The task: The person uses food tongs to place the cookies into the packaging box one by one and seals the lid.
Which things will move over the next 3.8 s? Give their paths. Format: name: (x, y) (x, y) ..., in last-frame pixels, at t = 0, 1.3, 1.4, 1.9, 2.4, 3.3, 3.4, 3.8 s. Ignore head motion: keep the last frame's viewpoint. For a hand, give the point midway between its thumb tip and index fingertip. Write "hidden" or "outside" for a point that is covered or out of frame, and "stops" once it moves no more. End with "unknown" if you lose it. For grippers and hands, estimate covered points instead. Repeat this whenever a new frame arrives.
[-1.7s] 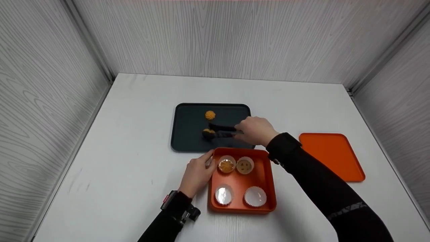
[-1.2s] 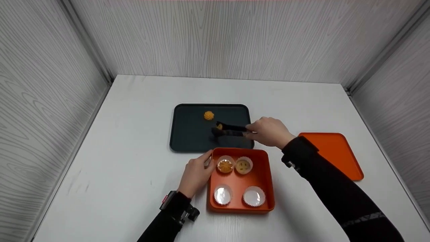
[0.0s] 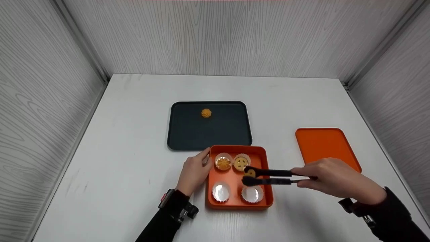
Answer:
black-tipped metal food tongs: (282, 177) (278, 183) (279, 181) (279, 166) (267, 137) (240, 122) (238, 120) (230, 117)
round button-shaped cookie: (251, 174) (244, 188) stops
right hand: (292, 179) (287, 185) (288, 183) (287, 168) (273, 142) (241, 122) (240, 122) (233, 121)

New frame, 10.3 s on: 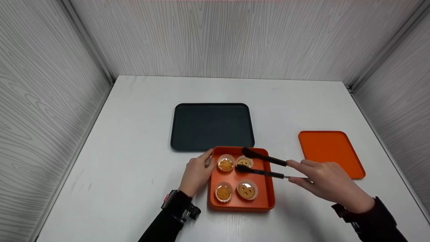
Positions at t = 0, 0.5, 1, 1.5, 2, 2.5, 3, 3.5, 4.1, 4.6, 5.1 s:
black-tipped metal food tongs: (278, 168) (295, 146) (292, 146) (282, 142) (275, 132) stops
orange square box lid: (331, 155) (331, 155) (331, 155) (331, 155) (331, 155) (331, 155) (331, 155) (331, 155) (331, 155) (331, 154) (334, 141)
right hand: (284, 170) (298, 151) (296, 152) (283, 147) (275, 137) (271, 130) (294, 125) (323, 143) (324, 169) (328, 174) (338, 150)

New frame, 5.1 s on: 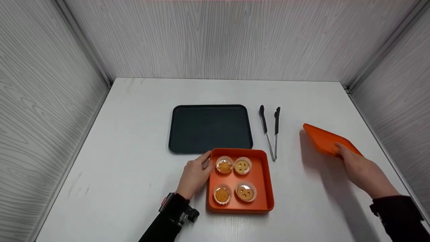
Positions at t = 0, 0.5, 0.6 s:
orange square box lid: (332, 142) (321, 126) (314, 126)
left hand: (210, 152) (208, 145) (210, 140)
right hand: (336, 151) (338, 140) (333, 139)

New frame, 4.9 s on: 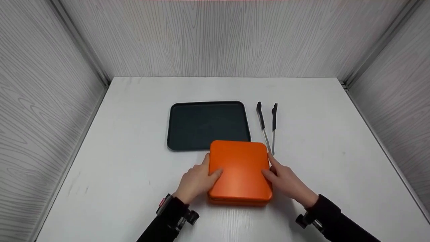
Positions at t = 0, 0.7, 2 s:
left hand: (215, 158) (215, 160) (229, 161)
right hand: (261, 157) (259, 165) (244, 165)

